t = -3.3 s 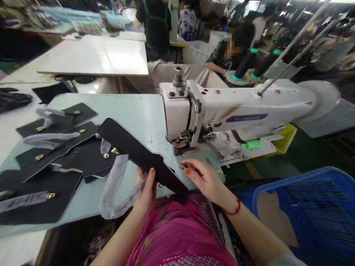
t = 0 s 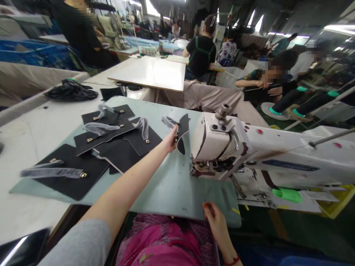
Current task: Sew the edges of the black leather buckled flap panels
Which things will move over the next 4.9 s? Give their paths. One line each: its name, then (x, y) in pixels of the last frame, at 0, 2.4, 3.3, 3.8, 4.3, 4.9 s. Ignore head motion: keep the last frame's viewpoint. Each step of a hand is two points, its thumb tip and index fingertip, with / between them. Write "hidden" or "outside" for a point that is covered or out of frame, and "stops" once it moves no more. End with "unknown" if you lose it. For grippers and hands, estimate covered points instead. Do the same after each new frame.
black leather flap panel with wrapped handle: (182, 134) (178, 155) stops
black leather flap panel with wrapped handle: (141, 139) (125, 226) (155, 193) (178, 158) (179, 159) (179, 161)
pink thread snips: (210, 209) (221, 196) stops
left hand: (180, 126)/(184, 133) (112, 200)/(124, 202) (160, 213)/(170, 210) (181, 172)/(180, 171) (185, 160)/(183, 158) (185, 160)/(183, 159)
right hand: (205, 204)/(203, 207) outside/(108, 248) (169, 221)/(168, 236) (190, 183)/(187, 199) (193, 172)/(188, 184) (192, 171)/(187, 179)

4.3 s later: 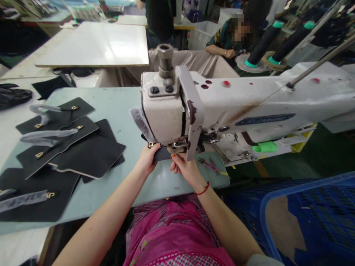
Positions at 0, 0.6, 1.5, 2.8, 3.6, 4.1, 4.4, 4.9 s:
black leather flap panel with wrapped handle: (152, 141) (152, 141) (152, 141) (152, 141) (152, 141) (152, 141) (162, 131) (116, 93)
black leather flap panel with wrapped handle: (158, 144) (158, 147) (156, 145) (141, 144) (148, 163) (138, 168) stops
pink thread snips: (208, 165) (208, 165) (208, 165) (208, 165) (208, 165) (208, 165) (209, 164) (163, 151)
left hand: (163, 144)/(162, 142) (163, 143)/(163, 143) (164, 150)/(164, 147) (164, 157)/(162, 156) (175, 161)/(176, 159) (141, 140)/(146, 135) (158, 136)/(153, 138) (90, 128)/(87, 139)
right hand: (173, 154)/(172, 167) (172, 153)/(171, 162) (170, 153)/(166, 166) (171, 153)/(171, 165) (178, 153)/(183, 168) (210, 168)/(208, 163) (213, 169)/(208, 166) (165, 158)/(169, 156)

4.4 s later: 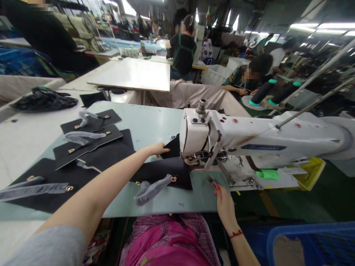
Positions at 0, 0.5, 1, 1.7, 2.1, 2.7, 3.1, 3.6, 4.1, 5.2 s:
black leather flap panel with wrapped handle: (173, 146) (148, 112) (154, 118) hidden hidden hidden hidden hidden hidden hidden
pink thread snips: (214, 183) (177, 162) (207, 190) (211, 196) (213, 199) hidden hidden hidden hidden hidden
left hand: (170, 150)/(166, 150) (126, 135)/(120, 143) (142, 127)/(138, 130) (165, 198)/(163, 180) (168, 182)/(170, 175) (169, 176)/(171, 171) (168, 172)/(170, 168) (168, 170)/(170, 163) (168, 169)/(169, 164) unknown
right hand: (217, 189)/(212, 185) (177, 169)/(180, 169) (205, 194)/(203, 192) (185, 173)/(190, 184) (186, 174)/(189, 185) (185, 170)/(188, 181) (184, 177)/(188, 188) (185, 180)/(183, 189) (185, 180)/(181, 189) (186, 178)/(184, 192)

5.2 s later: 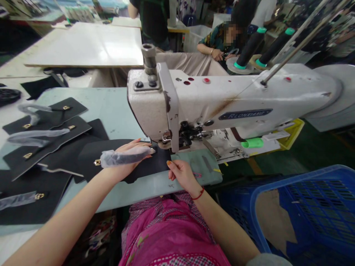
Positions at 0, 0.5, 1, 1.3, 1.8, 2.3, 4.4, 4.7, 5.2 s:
black leather flap panel with wrapped handle: (128, 160) (126, 160) (128, 156) (130, 155) (134, 155) (135, 157) (141, 173) (142, 177) (141, 178)
right hand: (168, 162)/(170, 175) (168, 158)/(169, 173) (166, 151)/(169, 164) (165, 149)/(168, 164) (165, 147)/(166, 160) (167, 152)/(166, 161) (173, 166)/(170, 164) (172, 158)/(169, 162) (159, 151)/(158, 160)

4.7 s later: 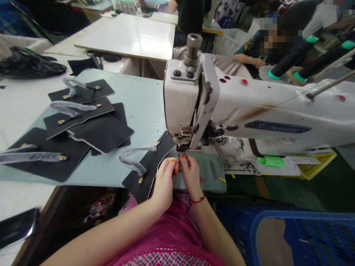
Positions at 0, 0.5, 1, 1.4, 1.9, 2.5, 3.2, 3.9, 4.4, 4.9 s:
black leather flap panel with wrapped handle: (150, 166) (149, 167) (164, 180) (175, 174) (169, 184) (168, 186) (170, 187) (168, 171) (168, 161) (165, 156)
left hand: (175, 160)/(176, 169) (172, 140)/(176, 128) (177, 146)/(179, 137) (162, 143)/(163, 137) (166, 163)/(171, 161) (168, 162)/(169, 161) (170, 162)/(172, 161) (171, 147)/(170, 148) unknown
right hand: (181, 155)/(177, 158) (170, 145)/(166, 154) (173, 148)/(174, 158) (178, 159)/(184, 168) (174, 171)/(172, 173) (176, 175)/(174, 177) (177, 173)/(178, 184) (175, 156)/(175, 165) (175, 147)/(173, 153) (178, 145)/(176, 157)

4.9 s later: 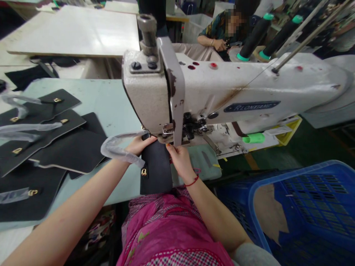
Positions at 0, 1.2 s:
black leather flap panel with wrapped handle: (156, 157) (147, 154)

